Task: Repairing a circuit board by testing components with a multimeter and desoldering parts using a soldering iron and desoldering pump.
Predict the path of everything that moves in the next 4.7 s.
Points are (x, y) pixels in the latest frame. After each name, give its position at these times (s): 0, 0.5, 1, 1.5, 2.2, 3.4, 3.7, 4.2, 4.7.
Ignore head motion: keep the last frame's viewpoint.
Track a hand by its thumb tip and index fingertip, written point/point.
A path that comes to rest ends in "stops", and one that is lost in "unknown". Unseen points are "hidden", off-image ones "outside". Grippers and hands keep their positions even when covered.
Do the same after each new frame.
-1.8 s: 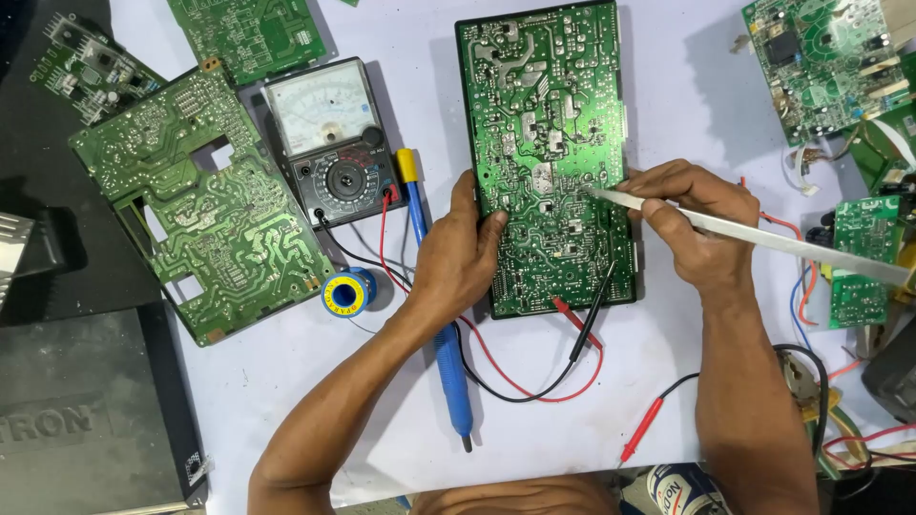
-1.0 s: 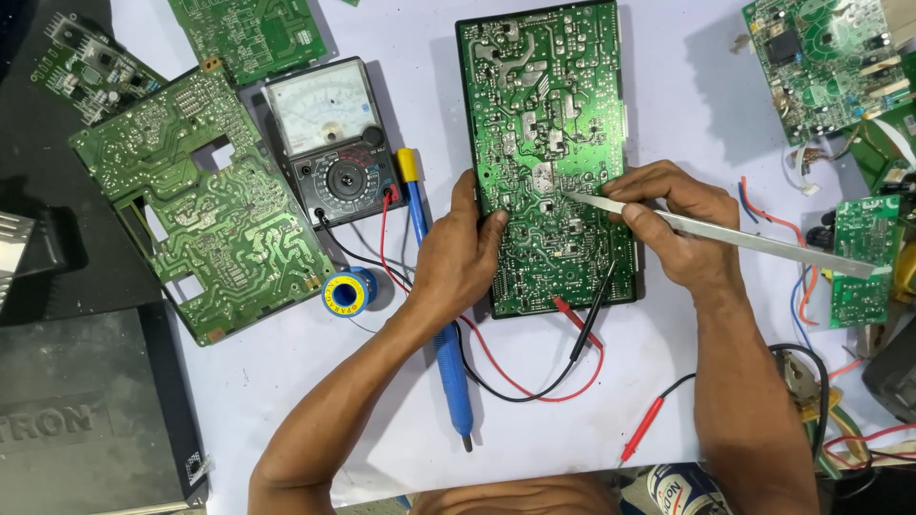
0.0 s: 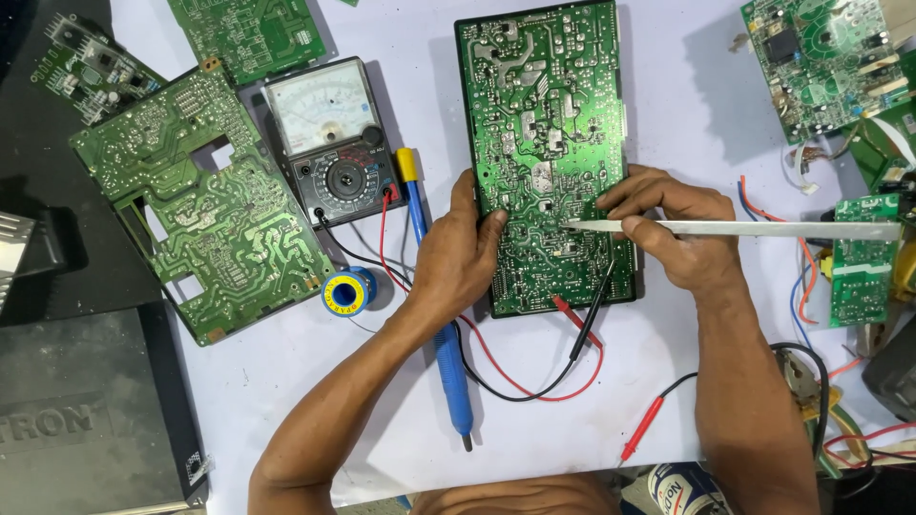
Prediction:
metal tweezers: (733, 229) (727, 235) (731, 232) (728, 236) (757, 231) (671, 152) stops
long green circuit board in black casing: (545, 159) (545, 159) (545, 159) (545, 159) (543, 155) (528, 146) stops
red multimeter probe: (575, 320) (575, 320) (575, 320) (575, 320) (575, 320) (589, 328) (590, 320) (487, 227) (534, 253)
black multimeter probe: (591, 315) (591, 315) (591, 315) (591, 315) (591, 315) (584, 308) (589, 287) (662, 246) (627, 258)
left hand: (502, 216)/(473, 176) (502, 216)/(475, 179) (502, 215)/(473, 176) (503, 215)/(474, 176) (493, 204)/(473, 187) (558, 291)/(578, 283) (545, 283)/(564, 278) (513, 222)/(520, 200) (557, 246)/(562, 228)
right hand: (625, 217)/(618, 219) (618, 218)/(613, 217) (621, 226)/(615, 228) (614, 232)/(612, 234) (638, 235)/(637, 236) (597, 297)/(588, 269) (616, 266)/(619, 260) (638, 212)/(648, 208) (586, 235)/(591, 239)

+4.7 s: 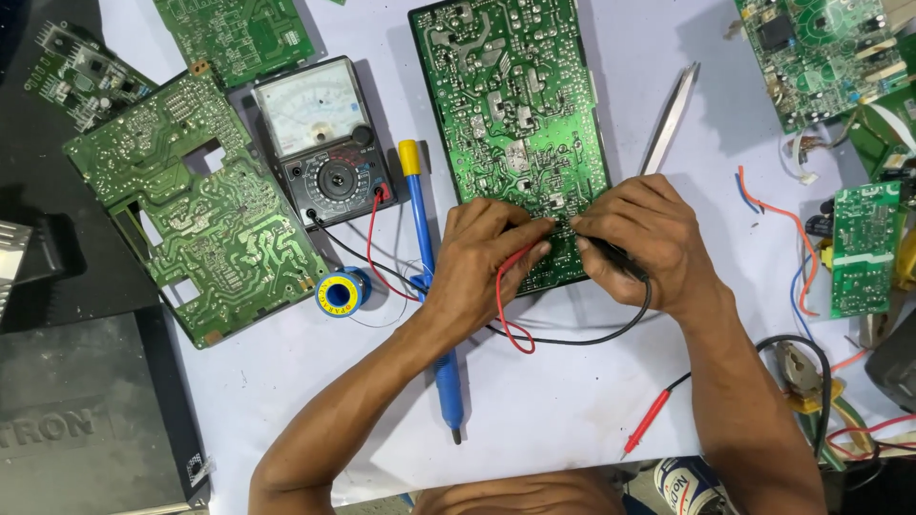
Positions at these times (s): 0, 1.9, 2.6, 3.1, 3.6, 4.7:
red multimeter probe: (524, 250) (609, 331) stops
black multimeter probe: (613, 255) (527, 334) stops
blue and yellow desoldering pump: (431, 292) (416, 311) (476, 345) (413, 350) (302, 356) (558, 340)
orange soldering iron: hidden hidden (851, 198) hidden hidden (612, 251)
left hand: (546, 244)/(551, 225) (419, 371)/(394, 287) (475, 370)/(471, 328) (441, 365)/(415, 324) (382, 346)/(347, 325) (538, 330)/(544, 334)

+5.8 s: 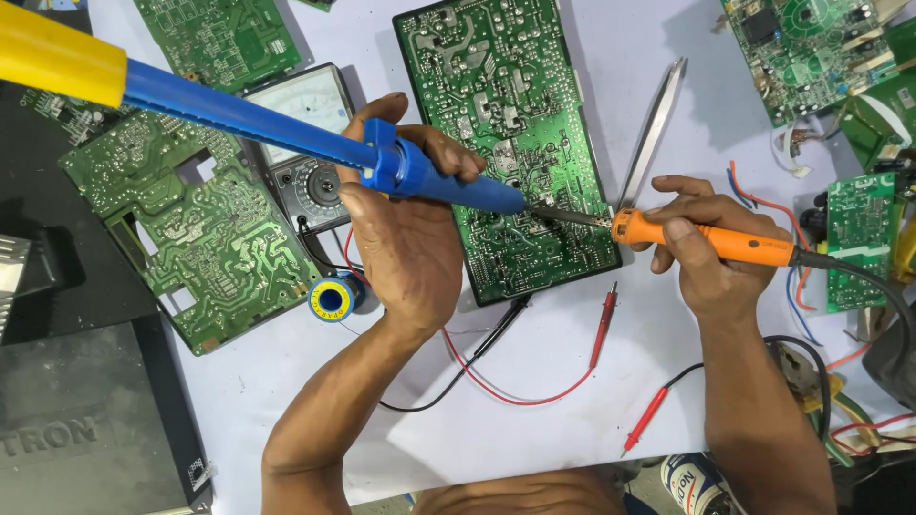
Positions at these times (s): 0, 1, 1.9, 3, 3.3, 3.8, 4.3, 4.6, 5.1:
blue and yellow desoldering pump: (386, 162) (417, 173) (420, 179) (558, 293) (574, 321) (441, 180) (432, 168) (432, 160) (445, 153)
orange soldering iron: (666, 233) (674, 238) (684, 235) (890, 175) (676, 261) (735, 217) (704, 209) stops
left hand: (340, 194)/(400, 109) (387, 210)/(430, 121) (392, 215)/(436, 131) (520, 301)/(550, 275) (585, 322)/(583, 311) (499, 240)/(476, 142) (431, 216)/(423, 126) (435, 207)/(426, 116) (454, 198)/(447, 110)
right hand: (674, 218)/(663, 218) (689, 224)/(673, 218) (692, 220)/(678, 217) outside/(886, 169) (772, 322)/(717, 241) (742, 194)/(747, 201) (706, 187)/(710, 200) (703, 185)/(705, 197) (697, 190)/(697, 200)

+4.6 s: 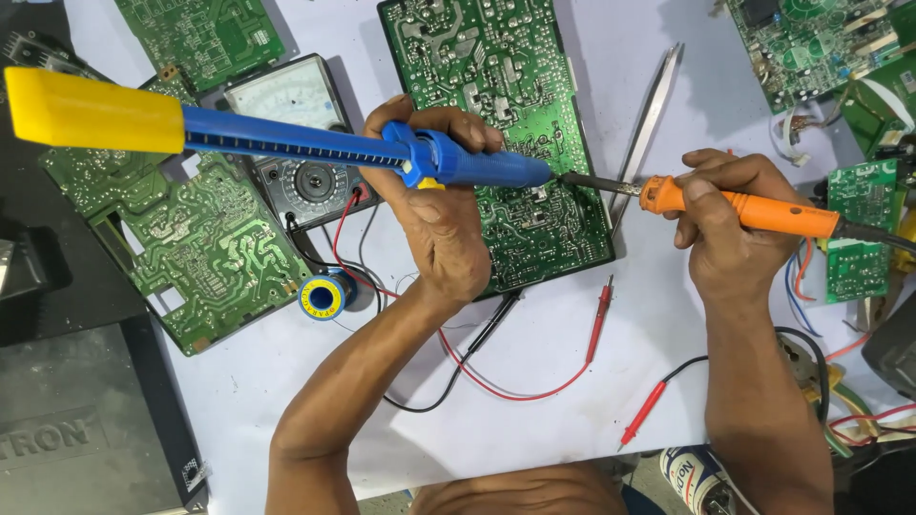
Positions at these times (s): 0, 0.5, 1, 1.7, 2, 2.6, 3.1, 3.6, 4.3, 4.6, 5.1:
blue and yellow desoldering pump: (415, 157) (428, 150) (482, 206) (508, 261) (419, 91) (411, 103) (431, 111) (517, 246) (565, 315) (520, 295) (367, 159)
orange soldering iron: (698, 202) (698, 202) outside (829, 176) (699, 197) (699, 194) (700, 195) outside (593, 250) (747, 192) (674, 221)
left hand: (418, 207)/(409, 111) (436, 197)/(431, 104) (526, 243)/(497, 180) (493, 279)/(497, 259) (450, 122)/(454, 37) (398, 121)/(423, 53) (437, 140)/(450, 73) (522, 275)/(515, 219) (556, 321)/(566, 288) (511, 323)/(507, 295) (320, 204)/(383, 99)
right hand: (699, 178)/(701, 190) (693, 182)/(693, 193) outside (823, 200)/(814, 144) (704, 170)/(705, 177) (703, 170)/(701, 180) (699, 171)/(699, 182) outside/(900, 154) (637, 292)/(600, 232) (763, 230)/(754, 175) (671, 195)/(673, 215)

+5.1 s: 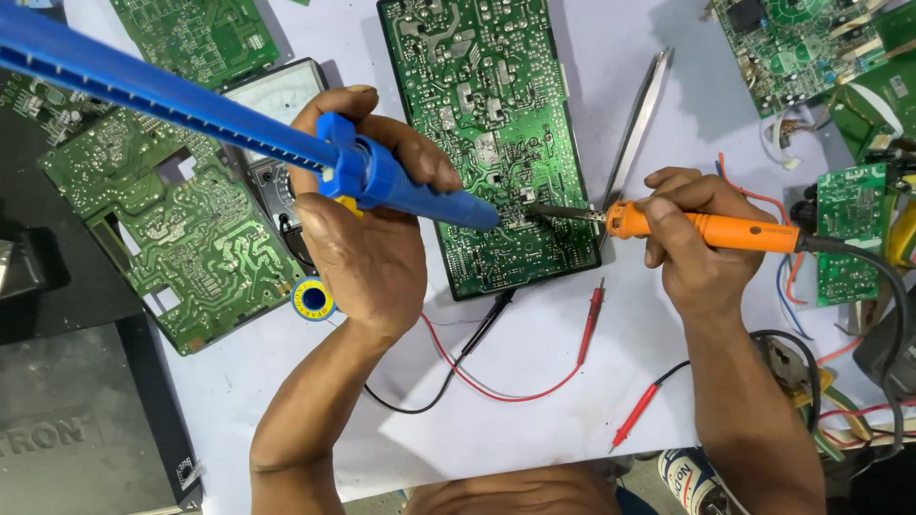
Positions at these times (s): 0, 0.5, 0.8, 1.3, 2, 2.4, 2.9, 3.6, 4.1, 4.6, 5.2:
blue and yellow desoldering pump: (351, 164) (382, 165) (397, 170) (391, 176) (562, 313) (473, 263) (327, 174) (328, 170) (331, 158) (342, 159) (485, 260)
orange soldering iron: (663, 225) (657, 226) (655, 227) (661, 228) (619, 272) (835, 174) (612, 245) (613, 253) (610, 257) (610, 257) hidden
left hand: (301, 208)/(369, 105) (356, 204)/(393, 115) (380, 210)/(405, 118) (369, 192)/(396, 139) (552, 320)/(558, 318) (479, 285)/(482, 255) (304, 212)/(339, 122) (318, 201)/(341, 122) (319, 189)/(343, 113) (327, 190)/(352, 115) (493, 277)/(480, 241)
right hand: (660, 199)/(662, 218) (655, 203)/(657, 223) (651, 203)/(653, 220) (669, 204)/(670, 221) (696, 298)/(623, 251) (849, 198)/(832, 147) (598, 234)/(594, 228) (599, 240)/(594, 234) (593, 248)/(591, 239) (591, 250)/(589, 241) unknown

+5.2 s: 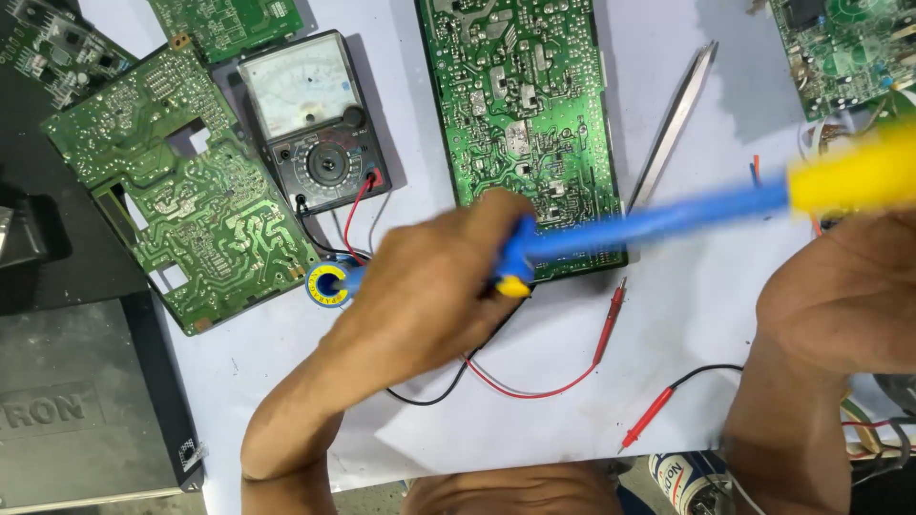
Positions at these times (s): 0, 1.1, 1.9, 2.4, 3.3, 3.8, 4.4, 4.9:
blue and yellow desoldering pump: (512, 253) (339, 144) (370, 131) (372, 124) (369, 122) (351, 134) (369, 130) (571, 291)
orange soldering iron: hidden (651, 232) (648, 235) (640, 241) (636, 244) (634, 246) (638, 245) (864, 191)
left hand: (519, 271)/(508, 233) (303, 191)/(360, 90) (344, 167)/(388, 84) (349, 159)/(388, 80) (352, 159)/(382, 75) (327, 171)/(367, 82) (353, 163)/(385, 97) (536, 294)/(551, 285)

